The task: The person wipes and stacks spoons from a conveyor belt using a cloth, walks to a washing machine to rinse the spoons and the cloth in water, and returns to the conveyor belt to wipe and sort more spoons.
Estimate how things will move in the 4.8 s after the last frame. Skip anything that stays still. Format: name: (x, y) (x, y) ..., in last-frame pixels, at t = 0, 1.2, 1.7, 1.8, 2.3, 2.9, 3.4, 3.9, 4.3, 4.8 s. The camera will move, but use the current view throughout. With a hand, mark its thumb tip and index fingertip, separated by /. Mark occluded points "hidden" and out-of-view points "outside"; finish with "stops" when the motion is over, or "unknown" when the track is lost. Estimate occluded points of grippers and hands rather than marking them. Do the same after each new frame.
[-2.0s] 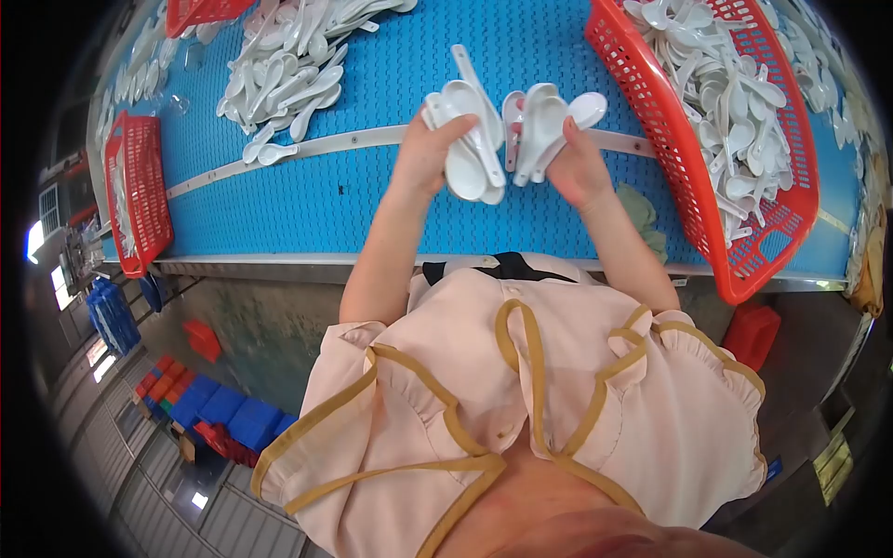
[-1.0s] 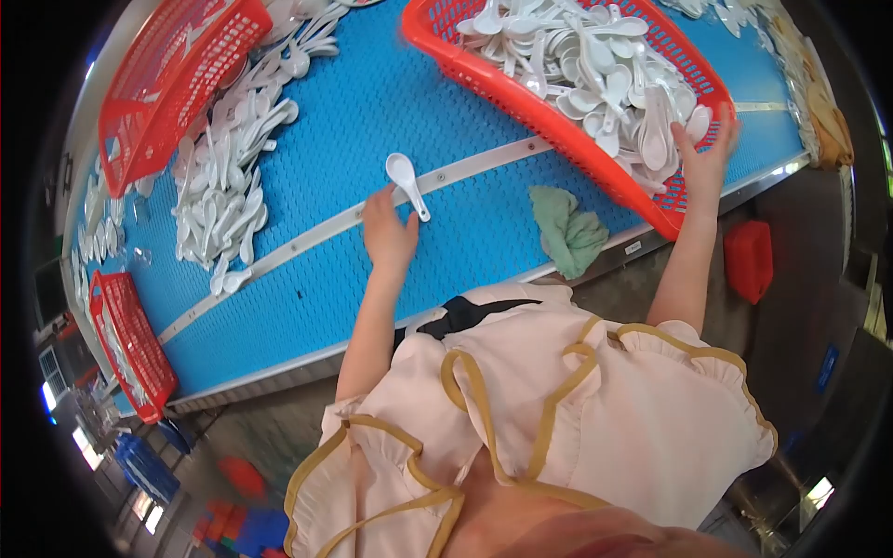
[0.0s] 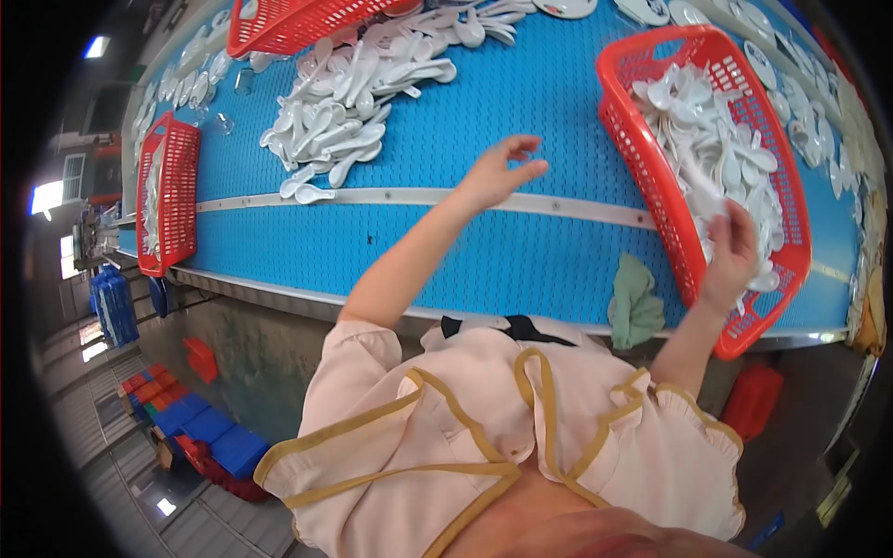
white spoon: hidden hidden (490, 195) (493, 206) (481, 217) (492, 219) (490, 233) (474, 250) (480, 253) (487, 257)
white spoon: hidden hidden (497, 208) (499, 218) (495, 215) (525, 205) stops
white spoon: hidden hidden (550, 117) (550, 117) (555, 133) (598, 205) hidden hidden hidden hidden
white spoon: hidden hidden (544, 190) (544, 190) (544, 190) (544, 190) (544, 190) (564, 165) (575, 199) (626, 205)
white spoon: hidden hidden (563, 178) (563, 178) (563, 178) (563, 178) (563, 178) (571, 171) (586, 189) (635, 196)
white spoon: hidden hidden (528, 288) (528, 288) (528, 288) (528, 288) (528, 288) (528, 288) (528, 291) (502, 280)
left hand: (539, 159)/(536, 142) (535, 153)/(540, 122) (498, 180)/(496, 178) (492, 190)/(494, 186) (488, 199)/(485, 191) (448, 180)/(501, 185) (496, 208)/(501, 200) (481, 236)/(483, 225) (541, 285)/(522, 255) (498, 268)/(495, 247)
right hand: (717, 217)/(726, 203) (692, 214)/(694, 199) (647, 229)/(652, 217) (584, 206)/(584, 188) (550, 114)/(568, 91) (608, 185)/(585, 172) (578, 203)/(586, 175) (565, 177)/(577, 152) (571, 208)/(586, 180) (621, 214)/(643, 170)

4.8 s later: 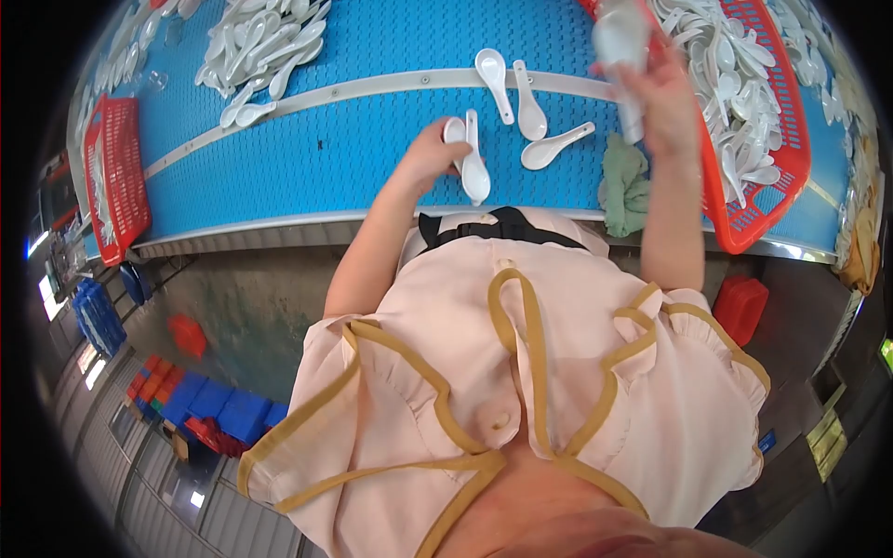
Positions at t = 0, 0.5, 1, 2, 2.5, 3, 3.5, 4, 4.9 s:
green cloth: (624, 184) (624, 184) (624, 184) (553, 136) (580, 79) (571, 147) (596, 127) (616, 156) (616, 156)
white spoon: (455, 139) (487, 98) hidden hidden hidden hidden hidden hidden hidden
white spoon: (494, 80) (494, 80) (494, 80) (454, 69) (546, 99) (475, 97) (477, 100) (475, 101) (530, 111)
white spoon: (529, 107) (529, 107) (529, 107) (529, 107) (529, 107) (529, 107) (529, 107) (491, 88) (531, 114)
white spoon: (474, 165) (518, 105) hidden hidden hidden hidden hidden hidden hidden
white spoon: (553, 146) (553, 146) (553, 146) (553, 146) (553, 146) (553, 146) (553, 146) (547, 135) (536, 117)
left hand: (469, 149)/(462, 128) (495, 95)/(493, 65) (475, 113)/(471, 109) (437, 106)/(444, 95) (523, 115)/(534, 101) (460, 132)/(464, 115) (361, 251)/(368, 259) (386, 270)/(400, 277) (280, 118)/(231, 105)
right hand: (615, 68)/(636, 27) (523, 128)/(509, 103) (694, 130)/(721, 103) (528, 145)/(540, 121) (575, 90)/(577, 67) (560, 170)/(558, 150) (581, 147)/(600, 125) (466, 125)/(501, 64) (532, 139)/(543, 98)

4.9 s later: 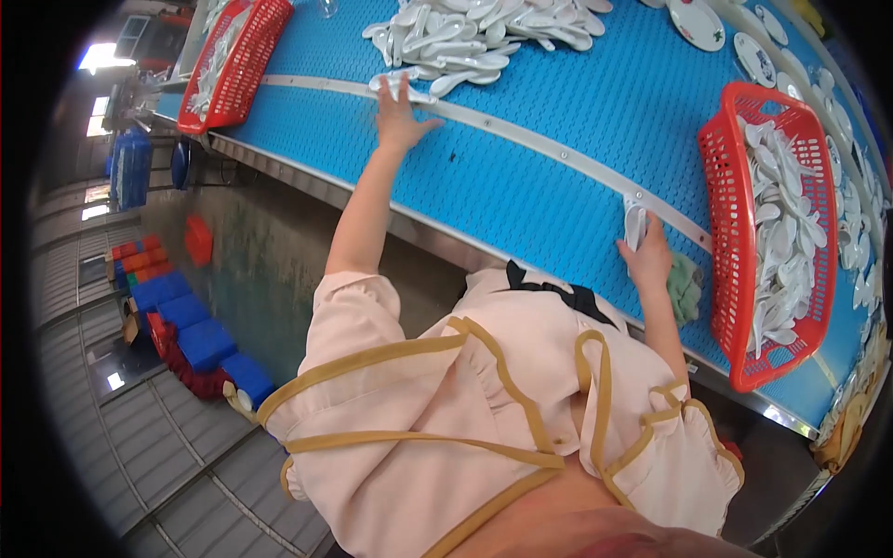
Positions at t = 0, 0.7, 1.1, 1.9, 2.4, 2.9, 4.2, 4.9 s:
green cloth: (684, 289) (684, 289) (684, 289) (684, 289) (684, 289) (684, 289) (676, 273) (618, 135)
white spoon: hidden hidden (649, 76) (689, 89) (675, 102) (621, 147) (570, 193) (570, 193)
white spoon: hidden hidden (582, 91) (605, 101) (560, 112) (591, 151) (561, 190) (523, 158)
white spoon: hidden hidden (614, 99) (634, 128) stops
left hand: (434, 115)/(404, 75) (451, 42)/(453, 14) (592, 130)/(607, 107) (595, 110)/(598, 87) (531, 88)/(575, 106) (570, 118)/(605, 138) (560, 195)/(559, 198) (515, 140)/(532, 150)
right hand: (626, 242)/(648, 215) (774, 214)/(802, 206) (776, 237)/(794, 224) (667, 100)/(677, 92) (676, 112)/(686, 108) (629, 158)/(634, 148) (675, 283)/(688, 271) (615, 152)/(623, 140)

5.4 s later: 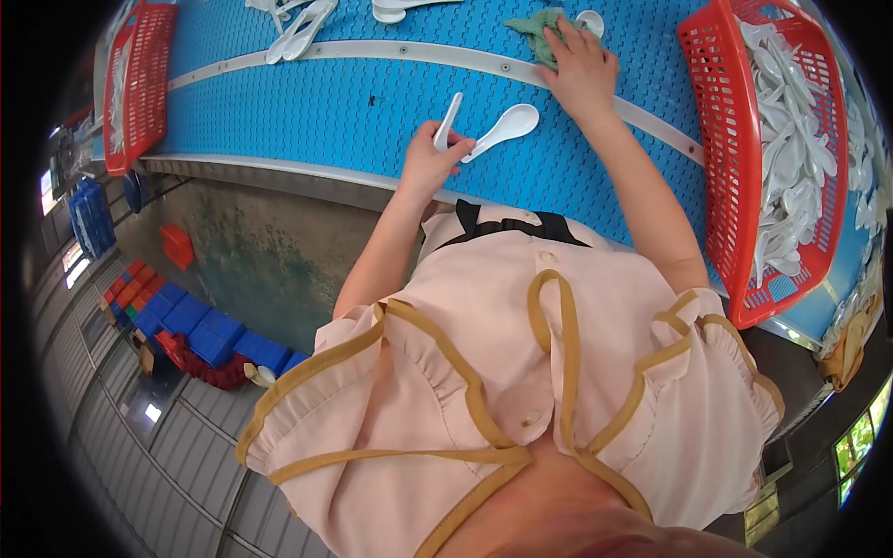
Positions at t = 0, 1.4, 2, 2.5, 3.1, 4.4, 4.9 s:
green cloth: (541, 33) (574, 84) (571, 160) (572, 127) (581, 135) (540, 17) (528, 60)
white spoon: (505, 130) (484, 132) (572, 88) (474, 97) (474, 87) hidden hidden
white spoon: (448, 123) (451, 140) (495, 122) (496, 123) (488, 78) hidden hidden
white spoon: outside outside outside outside outside (600, 21) (593, 19)
white spoon: hidden hidden hidden hidden hidden (517, 11) outside
white spoon: hidden hidden hidden hidden hidden (466, 41) (500, 30)
left hand: (474, 142)/(454, 133) (465, 140)/(471, 129) (439, 87)/(521, 88) (457, 66)/(500, 54) (468, 40)/(495, 54) outside outside
right hand: (544, 59)/(551, 38) (579, 60)/(580, 53) (585, 110)/(572, 104) (589, 118)/(569, 100) (578, 96)/(573, 94) (498, 3)/outside (471, 71)/(469, 58)

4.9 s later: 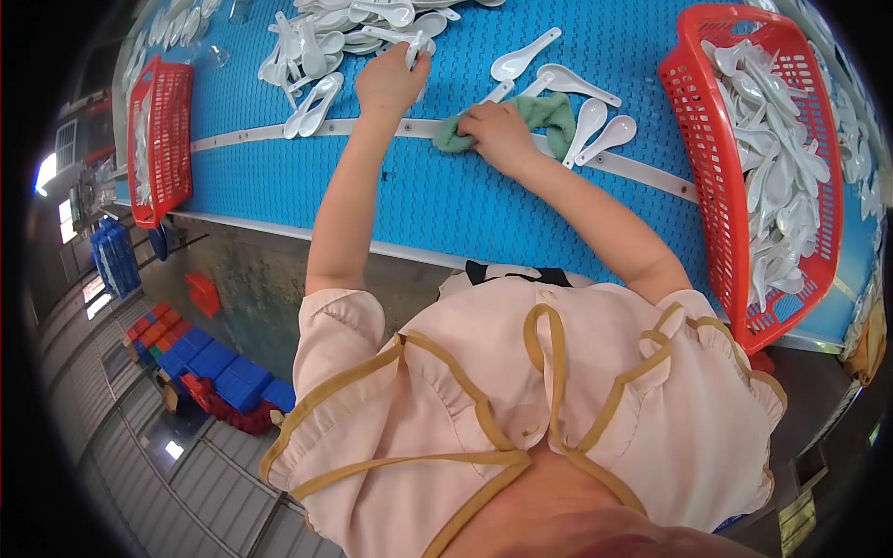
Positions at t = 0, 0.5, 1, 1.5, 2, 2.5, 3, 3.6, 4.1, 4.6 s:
green cloth: (523, 121) (555, 141) (610, 219) stops
white spoon: (610, 137) (610, 137) (614, 145) (594, 132) (586, 170) (568, 101) (628, 144) hidden hidden hidden
white spoon: (586, 127) (586, 127) (586, 127) (578, 150) (567, 157) (565, 93) (650, 145) hidden hidden hidden
white spoon: (572, 82) (572, 82) (572, 82) (572, 82) (572, 82) (563, 85) (651, 131) hidden hidden hidden
white spoon: (494, 96) (537, 144) (519, 112) (519, 118) hidden hidden hidden hidden hidden hidden
stack of white spoons: (417, 52) (507, 147) (484, 112) (506, 111) (559, 108) (509, 137) (558, 63) (590, 169) (825, 207) hidden
left hand: (424, 59)/(408, 63) (529, 115)/(530, 117) (509, 110)/(485, 95) (532, 99)/(513, 92) (559, 130)/(541, 101) (533, 136)/(515, 96) (548, 71)/(544, 49) (579, 107)/(592, 112) (500, 105)/(505, 91) (345, 109)/(319, 104)
right hand: (469, 146)/(466, 134) (545, 168)/(548, 138) (618, 135)/(626, 109) (595, 144)/(600, 131) (598, 170)/(597, 153) (586, 109)/(587, 97) (632, 158)/(641, 127) (592, 176)/(569, 155) (829, 227)/(816, 184) (753, 199)/(777, 176)

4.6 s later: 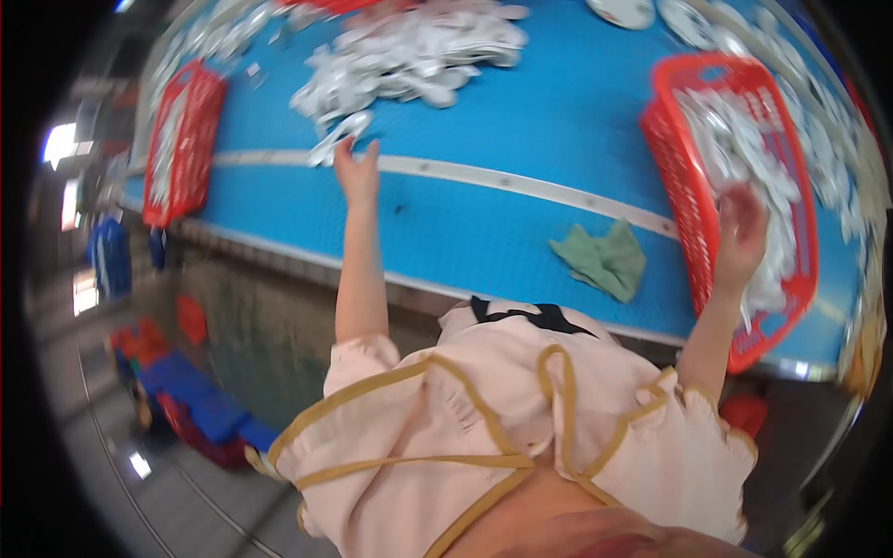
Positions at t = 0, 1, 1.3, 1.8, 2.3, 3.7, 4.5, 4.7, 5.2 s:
white spoon: hidden (313, 124) (313, 124) (355, 111) (366, 110) (199, 212) (196, 174) (200, 180) (209, 179)
white spoon: hidden hidden hidden hidden hidden (349, 120) (295, 164) (287, 173) (284, 186)
white spoon: hidden hidden hidden hidden hidden hidden (299, 108) (317, 107) (286, 179)
left hand: (373, 143)/(350, 135) (441, 120)/(396, 105) (465, 126)/(436, 95) (409, 123)/(367, 95) (380, 126)/(368, 114) (285, 195)/(291, 188) (288, 152)/(309, 154) (285, 161)/(297, 166) (287, 169)/(294, 169)
right hand: (720, 207)/(738, 184) (591, 275)/(601, 237) (591, 275)/(601, 238) (592, 272)/(602, 237) (591, 270)/(601, 235) (363, 122)/(357, 101) (305, 129)/(318, 123) (324, 108)/(338, 93) (305, 126)/(312, 110)

